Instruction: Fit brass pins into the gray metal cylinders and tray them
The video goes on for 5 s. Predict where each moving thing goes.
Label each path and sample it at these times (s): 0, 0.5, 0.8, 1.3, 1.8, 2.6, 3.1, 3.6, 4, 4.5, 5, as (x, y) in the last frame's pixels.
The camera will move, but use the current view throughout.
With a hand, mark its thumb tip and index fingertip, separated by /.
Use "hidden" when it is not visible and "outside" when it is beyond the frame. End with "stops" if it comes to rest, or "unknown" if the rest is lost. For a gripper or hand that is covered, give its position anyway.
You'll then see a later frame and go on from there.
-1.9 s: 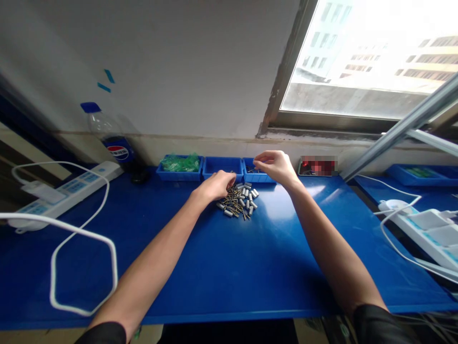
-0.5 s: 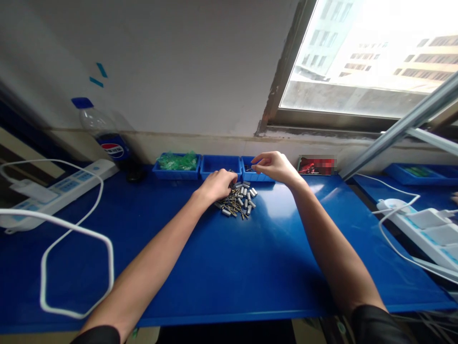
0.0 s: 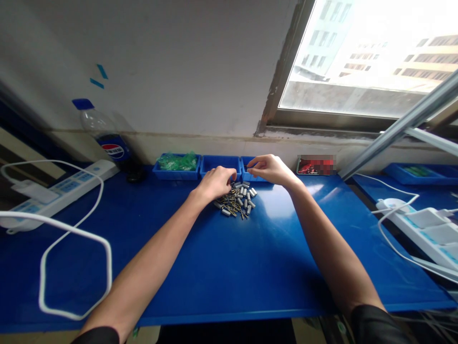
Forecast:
brass pin: hidden (239, 176) (249, 168) hidden hidden hidden hidden hidden hidden hidden hidden
brass pin: hidden hidden hidden hidden (238, 181) (252, 165) hidden hidden hidden hidden hidden
brass pin: hidden hidden hidden hidden hidden hidden (236, 170) (238, 172) (246, 170) hidden hidden
left hand: (227, 185)/(235, 182) (240, 180)/(241, 172) (228, 190)/(233, 185) (225, 191)/(235, 188) (237, 185)/(238, 175) (235, 184)/(238, 178) (238, 171)/(235, 168) (239, 175)/(235, 170) (235, 182)/(235, 177) (223, 194)/(233, 191) (232, 182)/(239, 179)
right hand: (250, 172)/(249, 171) (241, 179)/(241, 179) (253, 170)/(251, 168) (247, 173)/(245, 170) (242, 184)/(239, 180) (250, 162)/(253, 163) (240, 182)/(239, 180) (242, 174)/(240, 171) (247, 169)/(247, 167) (252, 168)/(252, 167) (249, 176)/(247, 174)

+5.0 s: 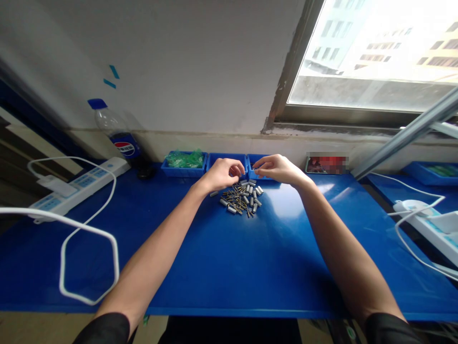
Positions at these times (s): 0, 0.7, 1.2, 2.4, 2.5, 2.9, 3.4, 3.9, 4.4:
brass pin: hidden (247, 172) (258, 161) hidden hidden hidden hidden hidden hidden
brass pin: hidden hidden hidden (246, 172) (248, 170) (259, 162) hidden hidden hidden
brass pin: hidden hidden hidden hidden hidden hidden hidden (246, 171) (258, 164)
left hand: (238, 180)/(245, 177) (248, 175)/(245, 169) (229, 191)/(240, 187) (246, 173)/(244, 165) (244, 174)/(243, 167) (231, 192)/(240, 189) (239, 183)/(244, 178) (246, 174)/(244, 168) (226, 195)/(237, 192)
right hand: (255, 174)/(254, 171) (247, 173)/(250, 173) (259, 164)/(258, 160) (248, 173)/(250, 171) (249, 172)/(251, 168) (260, 163)/(260, 158) (253, 170)/(252, 168) (247, 171)/(247, 170) (259, 163)/(259, 163)

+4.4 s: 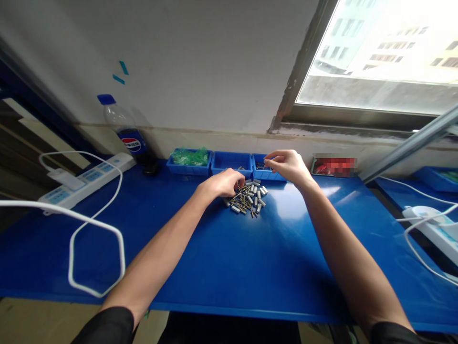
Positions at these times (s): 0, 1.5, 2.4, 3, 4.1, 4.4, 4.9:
left hand: (231, 194)/(241, 192) (248, 176)/(248, 171) (231, 188)/(239, 186) (241, 182)/(251, 178) (233, 189)/(246, 187) (239, 184)/(247, 182) (252, 170)/(249, 163)
right hand: (266, 163)/(265, 162) (260, 165)/(261, 164) (263, 172)/(259, 169) (258, 179)/(255, 173) (261, 167)/(260, 166) (258, 170)/(258, 168) (250, 175)/(254, 170)

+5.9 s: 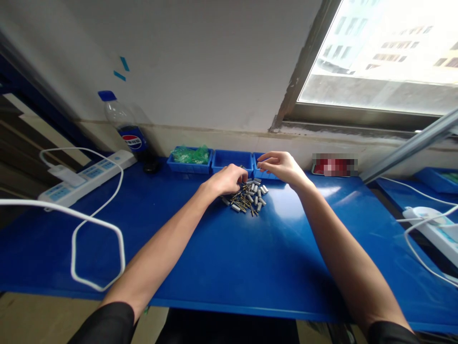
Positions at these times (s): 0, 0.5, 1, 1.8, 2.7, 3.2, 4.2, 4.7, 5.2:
brass pin: hidden (250, 172) (260, 164) hidden hidden hidden hidden hidden hidden
brass pin: hidden hidden hidden (250, 174) (263, 161) hidden hidden hidden hidden
left hand: (235, 186)/(247, 184) (253, 173)/(253, 169) (240, 179)/(244, 175) (248, 174)/(251, 171) (241, 186)/(246, 186) (241, 184)/(244, 185) (253, 169)/(251, 168) (240, 180)/(244, 178) (238, 187)/(246, 186)
right hand: (258, 166)/(258, 164) (251, 175)/(252, 170) (258, 161)/(261, 160) (254, 172)/(253, 167) (265, 161)/(264, 157) (261, 165)/(260, 162) (249, 176)/(247, 171) (260, 165)/(261, 163) (264, 163)/(262, 160)

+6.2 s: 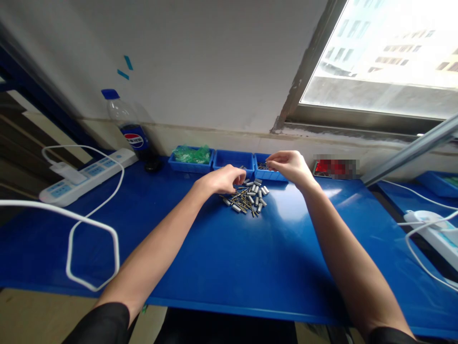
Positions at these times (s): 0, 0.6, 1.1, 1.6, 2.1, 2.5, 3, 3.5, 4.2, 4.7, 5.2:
brass pin: hidden hidden (250, 170) (259, 167) (263, 163) hidden hidden hidden hidden hidden hidden
brass pin: hidden hidden hidden hidden hidden hidden hidden (252, 173) (263, 163) hidden hidden
left hand: (232, 190)/(240, 187) (235, 186)/(245, 186) (249, 170)/(253, 168) (243, 179)/(248, 176) (236, 190)/(247, 190) (234, 191)/(247, 189) (236, 185)/(247, 181) (246, 175)/(250, 174) (242, 188)/(246, 184) (235, 188)/(244, 188) (239, 182)/(246, 182)
right hand: (266, 164)/(265, 162) (262, 167)/(261, 165) (255, 164)/(251, 168) (260, 165)/(262, 163) (263, 161)/(263, 160) (260, 165)/(259, 164) (258, 167)/(258, 166) (255, 170)/(255, 169) (262, 164)/(262, 161) (260, 166)/(259, 165) (257, 167)/(257, 166)

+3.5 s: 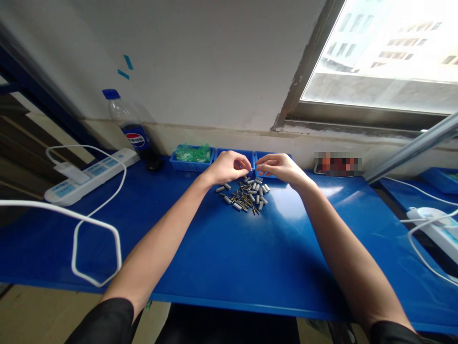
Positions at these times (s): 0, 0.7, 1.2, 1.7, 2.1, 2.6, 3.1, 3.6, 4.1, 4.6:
brass pin: (253, 171) (264, 161) hidden hidden hidden hidden hidden hidden hidden hidden
brass pin: hidden hidden hidden hidden (252, 168) (266, 159) hidden hidden hidden hidden
brass pin: hidden hidden hidden hidden hidden hidden hidden (251, 169) (263, 161) hidden
left hand: (247, 174)/(251, 172) (243, 186)/(247, 182) (236, 186)/(245, 187) (240, 180)/(247, 180) (253, 171)/(248, 170) (233, 183)/(239, 181) (240, 179)/(250, 176) (253, 169)/(250, 166) (244, 181)/(247, 179) (238, 186)/(248, 185)
right hand: (256, 168)/(256, 167) (262, 162)/(263, 159) (261, 164)/(259, 163) (258, 165)/(258, 164) (254, 167)/(254, 169) (265, 157)/(267, 155) (260, 163)/(260, 163) (251, 169)/(251, 171) (262, 161)/(263, 159) (263, 162)/(262, 160)

